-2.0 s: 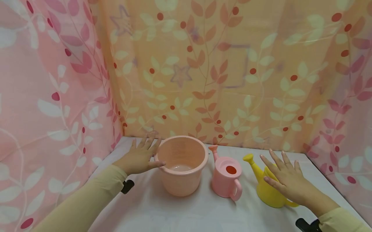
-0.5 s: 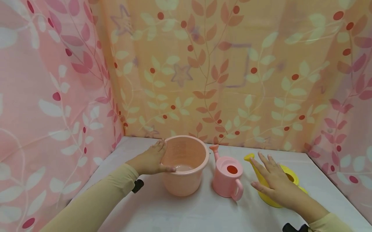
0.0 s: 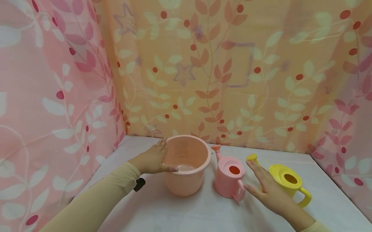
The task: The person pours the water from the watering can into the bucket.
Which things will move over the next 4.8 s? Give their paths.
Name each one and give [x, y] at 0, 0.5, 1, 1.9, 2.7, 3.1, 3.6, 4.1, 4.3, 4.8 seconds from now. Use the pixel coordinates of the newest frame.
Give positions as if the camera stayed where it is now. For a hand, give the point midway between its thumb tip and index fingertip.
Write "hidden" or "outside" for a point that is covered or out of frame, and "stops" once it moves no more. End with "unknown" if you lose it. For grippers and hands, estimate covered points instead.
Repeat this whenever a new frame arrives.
pink watering can: [230, 177] [230, 177] [230, 177] [230, 178] [234, 181] [238, 183] [241, 186] [243, 187] [244, 186] [248, 185]
right hand: [244, 175] [243, 179] [237, 190] [237, 192] [245, 190] [251, 187] [257, 188] [258, 185] [260, 184] [267, 183]

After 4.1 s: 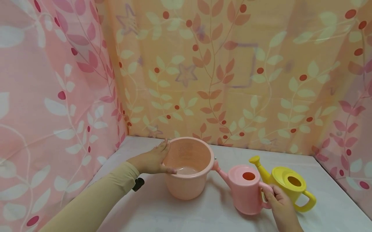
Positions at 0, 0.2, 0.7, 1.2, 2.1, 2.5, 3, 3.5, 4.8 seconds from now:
pink watering can: [245, 189] [246, 188] [251, 187] [256, 183] [255, 173] [251, 166] [244, 161] [240, 155] [235, 151]
right hand: [261, 188] [263, 186] [270, 186] [278, 183] [276, 171] [270, 162] [262, 155] [255, 147] [247, 140]

